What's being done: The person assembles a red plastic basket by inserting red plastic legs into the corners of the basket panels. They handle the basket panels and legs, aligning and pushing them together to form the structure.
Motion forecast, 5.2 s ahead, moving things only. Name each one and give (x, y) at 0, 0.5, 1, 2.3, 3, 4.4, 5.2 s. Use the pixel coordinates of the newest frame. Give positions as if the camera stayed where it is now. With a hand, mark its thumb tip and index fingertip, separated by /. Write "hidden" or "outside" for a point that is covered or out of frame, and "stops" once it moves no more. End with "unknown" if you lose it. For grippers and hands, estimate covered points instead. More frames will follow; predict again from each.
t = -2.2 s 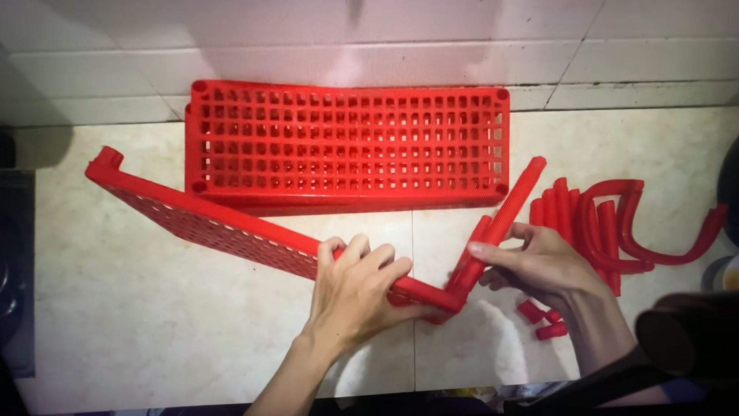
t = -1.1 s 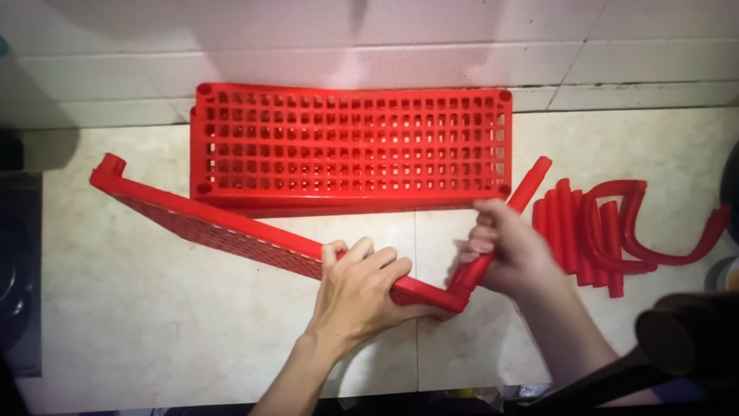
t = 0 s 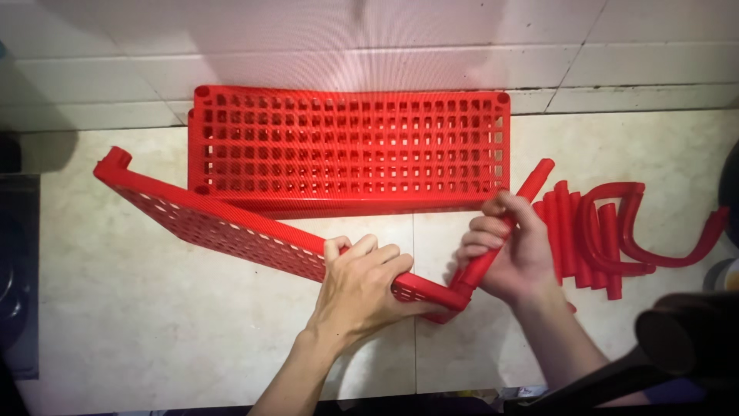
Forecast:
right hand: (500, 196)/(504, 218) (481, 207)/(492, 225) (504, 194)/(499, 202) (499, 188)/(513, 222) (475, 205)/(489, 217) (486, 193)/(496, 214) (463, 206)/(483, 225)

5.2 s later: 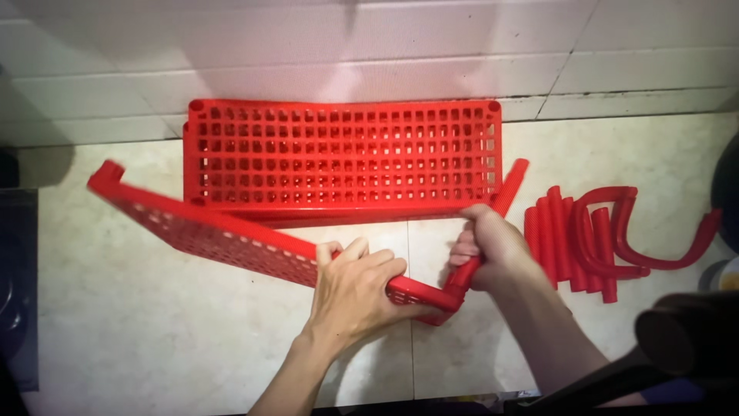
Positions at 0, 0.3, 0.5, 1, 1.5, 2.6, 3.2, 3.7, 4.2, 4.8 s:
right hand: (459, 209)/(479, 227) (484, 192)/(488, 214) (477, 183)/(492, 220) (460, 204)/(475, 224) (482, 183)/(496, 219) (481, 183)/(501, 220) (459, 194)/(473, 218) (480, 185)/(477, 200) (473, 199)/(474, 217) (496, 174)/(511, 209)

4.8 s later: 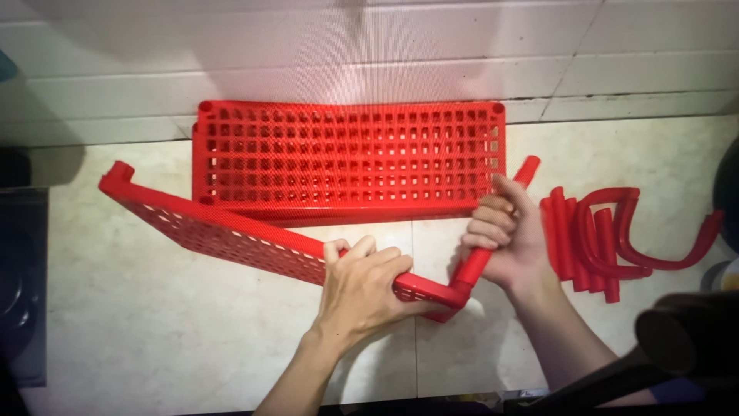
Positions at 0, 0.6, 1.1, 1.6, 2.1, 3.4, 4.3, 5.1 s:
left hand: (443, 314)/(398, 284) (435, 318)/(396, 282) (435, 317)/(390, 290) (436, 324)/(392, 294) (441, 321)/(398, 296) (450, 326)/(403, 296) (445, 321)/(400, 294) (428, 317)/(396, 281)
right hand: (501, 176)/(515, 212) (482, 196)/(486, 214) (491, 185)/(504, 221) (469, 205)/(488, 222) (495, 192)/(493, 215) (499, 187)/(504, 213) (489, 196)/(486, 216) (490, 204)/(473, 219)

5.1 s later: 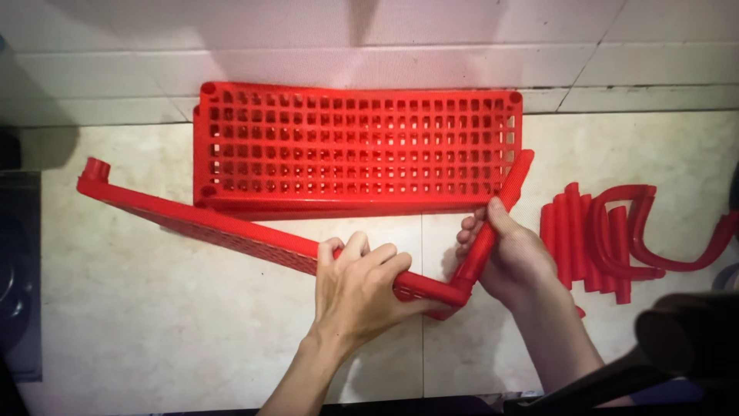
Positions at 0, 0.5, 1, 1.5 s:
red perforated basket panel: (270, 246) (271, 249) (263, 276) (183, 207)
red plastic leg tube: (494, 220) (496, 221) (478, 245) (429, 315)
left hand: (434, 314)/(402, 277) (385, 261)/(361, 230) (249, 259)/(228, 252) (191, 220)/(144, 187)
right hand: (498, 201)/(480, 216) (491, 205)/(473, 213) (462, 243)/(457, 234) (460, 287)/(457, 280)

